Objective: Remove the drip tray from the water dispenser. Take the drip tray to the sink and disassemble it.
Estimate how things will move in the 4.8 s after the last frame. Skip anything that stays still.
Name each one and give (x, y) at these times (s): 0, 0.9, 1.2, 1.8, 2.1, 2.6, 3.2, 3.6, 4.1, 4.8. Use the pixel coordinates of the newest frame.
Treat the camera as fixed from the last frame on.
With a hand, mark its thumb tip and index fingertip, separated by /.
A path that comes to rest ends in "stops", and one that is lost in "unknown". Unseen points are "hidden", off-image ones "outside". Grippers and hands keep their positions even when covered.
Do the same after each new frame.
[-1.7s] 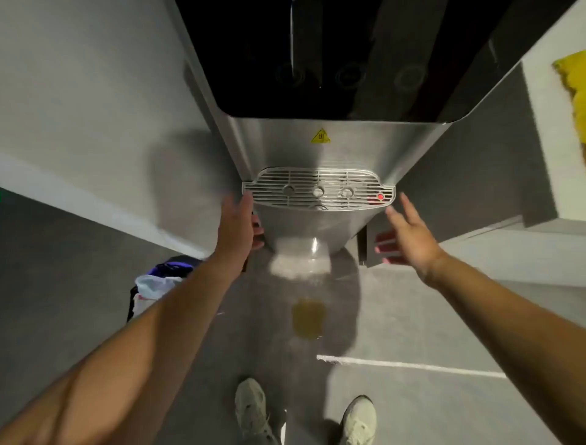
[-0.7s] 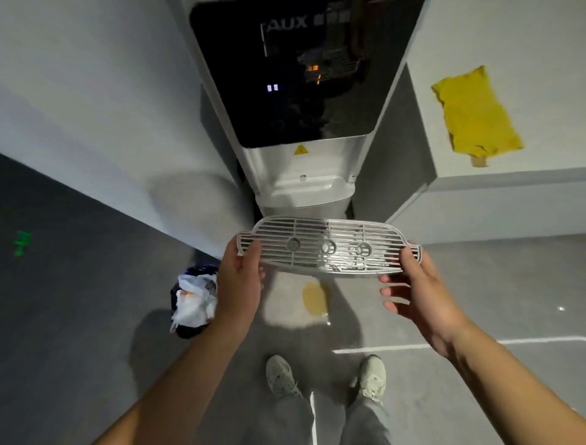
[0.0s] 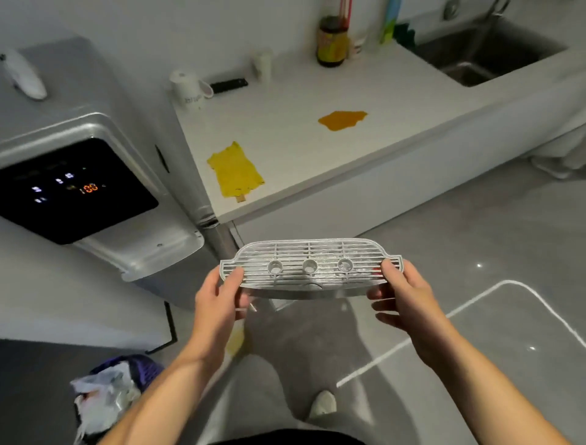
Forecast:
slotted drip tray grid: (310, 264) (514, 103) (545, 66) (539, 32) (533, 18) (529, 9) (516, 8) (506, 14) outside (543, 9)
gray drip tray base: (310, 280) (508, 115) (540, 78) (536, 41) (530, 26) (527, 18) (506, 27) (495, 38) (499, 33) (506, 32)
left hand: (241, 270)/(246, 272) (455, 98)/(451, 101) (486, 68)/(481, 73) (492, 42)/(492, 46) (486, 25)/(486, 36) (495, 22)/(493, 31) (482, 27)/(481, 35) (469, 38)/(472, 43) (478, 30)/(474, 40) (488, 27)/(484, 36)
right hand: (383, 261)/(372, 269) (574, 115)/(557, 124) outside/(583, 82) (582, 31)/(568, 41) (567, 16)/(556, 25) (548, 7)/(540, 11) (522, 16)/(509, 22) (509, 20)/(506, 23) outside (541, 26)/(550, 17)

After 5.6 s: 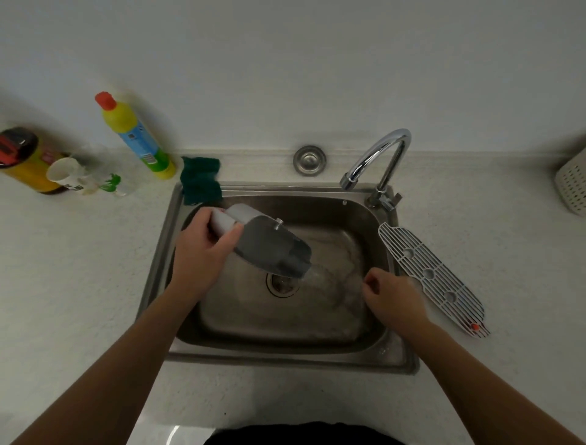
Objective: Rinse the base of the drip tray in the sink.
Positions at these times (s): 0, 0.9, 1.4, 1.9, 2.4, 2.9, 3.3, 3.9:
gray drip tray base: (264, 242) (275, 237) (303, 224) (325, 224) (338, 237) (290, 237) (292, 234) (322, 235)
left hand: (238, 224)/(230, 220) (202, 231)/(214, 234) (231, 216)/(245, 220) (252, 224)/(272, 229) (284, 228)/(288, 240) (233, 206)/(229, 223) (231, 232)/(234, 222) (261, 236)/(268, 234)
right hand: (362, 284)/(365, 289) (393, 195)/(405, 191) (380, 210)/(382, 206) (401, 200)/(383, 232) (403, 216)/(395, 243) (347, 244)/(333, 261) (346, 225)/(344, 223) (377, 236)/(371, 227)

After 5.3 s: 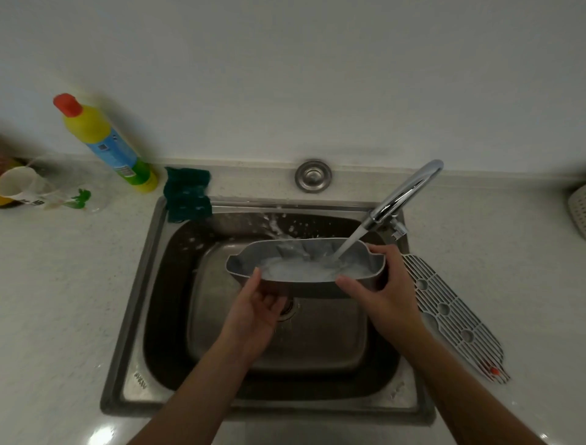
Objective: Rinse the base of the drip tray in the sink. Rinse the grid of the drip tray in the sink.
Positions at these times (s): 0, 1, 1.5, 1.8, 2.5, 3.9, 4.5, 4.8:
slotted drip tray grid: (449, 314) (449, 314) (463, 334) (452, 336) (244, 282) (295, 281) (312, 259) (325, 263)
gray drip tray base: (306, 266) (278, 226) (284, 253) (238, 274) (93, 274) (85, 279) stops
left hand: (263, 272)/(270, 269) (262, 264)/(249, 221) (266, 294)/(254, 251) (245, 295)/(223, 265) (62, 281)/(63, 277) (246, 269)/(257, 263) (257, 256)/(268, 252) (266, 257)/(278, 250)
right hand: (336, 283)/(360, 251) (382, 238)/(374, 236) (398, 267)/(394, 244) (395, 276)/(388, 248) (321, 272)/(323, 264) (395, 273)/(408, 253) (394, 240)/(394, 224) (395, 261)/(378, 291)

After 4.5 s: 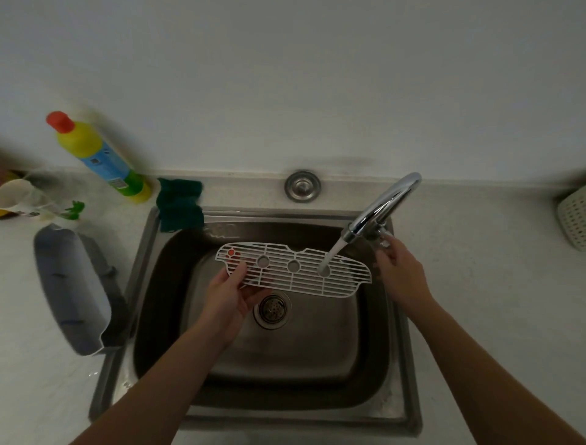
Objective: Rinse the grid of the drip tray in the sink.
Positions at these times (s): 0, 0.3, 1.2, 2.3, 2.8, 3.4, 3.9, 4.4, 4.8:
slotted drip tray grid: (294, 270) (306, 273) (317, 281) (265, 278) (290, 309) (308, 280) (297, 275) (236, 279) (224, 281)
left hand: (245, 265)/(256, 261) (253, 266)/(265, 260) (245, 264)/(250, 264) (256, 261)/(261, 259) (294, 281)/(299, 280) (241, 275)/(248, 272) (244, 286)/(253, 285) (181, 272)/(188, 267) (147, 276)/(153, 272)
right hand: (380, 249)/(380, 233) (381, 271)/(364, 300) (386, 304)/(385, 304) (346, 299)/(348, 292) (331, 262)/(328, 264) (377, 273)/(365, 278) (351, 263)/(347, 255) (349, 256)/(346, 253) (353, 272)/(352, 270)

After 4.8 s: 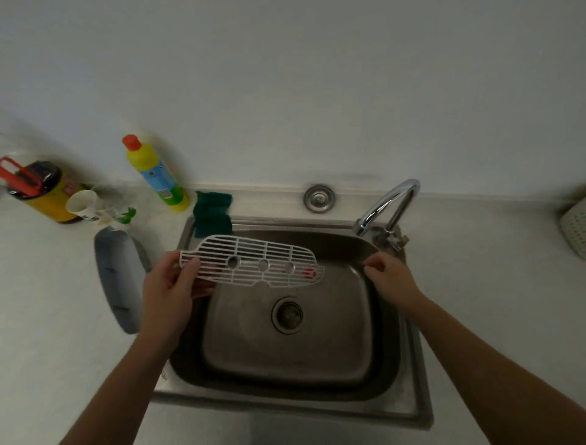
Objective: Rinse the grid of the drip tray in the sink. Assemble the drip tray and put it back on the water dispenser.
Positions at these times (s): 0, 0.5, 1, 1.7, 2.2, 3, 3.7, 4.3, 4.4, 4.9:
slotted drip tray grid: (256, 261) (249, 341) (222, 333) (167, 287) (150, 284) (102, 291) (111, 292) (101, 294) (92, 299) outside
gray drip tray base: (121, 277) (121, 277) (121, 277) (127, 283) (142, 282) (117, 301) (127, 300) (118, 301) (111, 305) (32, 387)
left hand: (193, 261)/(197, 258) (216, 324)/(220, 329) (190, 319)/(192, 319) (98, 257)/(110, 246) (93, 289)/(104, 250) (60, 319)/(60, 280) (39, 292)/(49, 285) (32, 297)/(45, 299) (17, 303)/(32, 297) outside
right hand: (365, 272)/(364, 270) (342, 354)/(338, 350) (313, 346)/(313, 332) (173, 326)/(201, 278) (153, 322)/(184, 273) (116, 313)/(129, 267) (159, 283)/(181, 268) (156, 289)/(159, 301) (149, 295)/(154, 304) (83, 346)/(89, 355)

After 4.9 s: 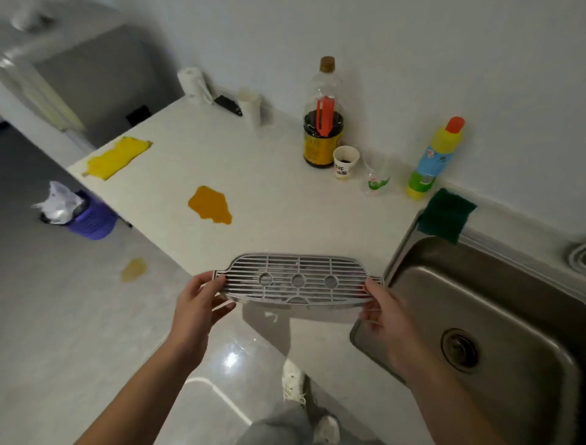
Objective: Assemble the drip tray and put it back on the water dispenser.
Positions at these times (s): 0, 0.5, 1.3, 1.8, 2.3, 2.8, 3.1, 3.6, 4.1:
slotted drip tray grid: (298, 279) (91, 340) outside outside outside (62, 164) (90, 168) stops
gray drip tray base: (298, 289) (88, 354) outside outside outside (59, 166) (87, 170) stops
left hand: (221, 278)/(226, 278) outside outside outside outside (41, 152)/(48, 155) (71, 157)/(74, 158) (75, 156)/(75, 157) (70, 152)/(70, 157)
right hand: (364, 283)/(358, 291) (166, 301)/(174, 310) outside outside outside (76, 172)/(80, 181) (105, 179)/(107, 184) (108, 177)/(111, 180) (100, 174)/(109, 181)

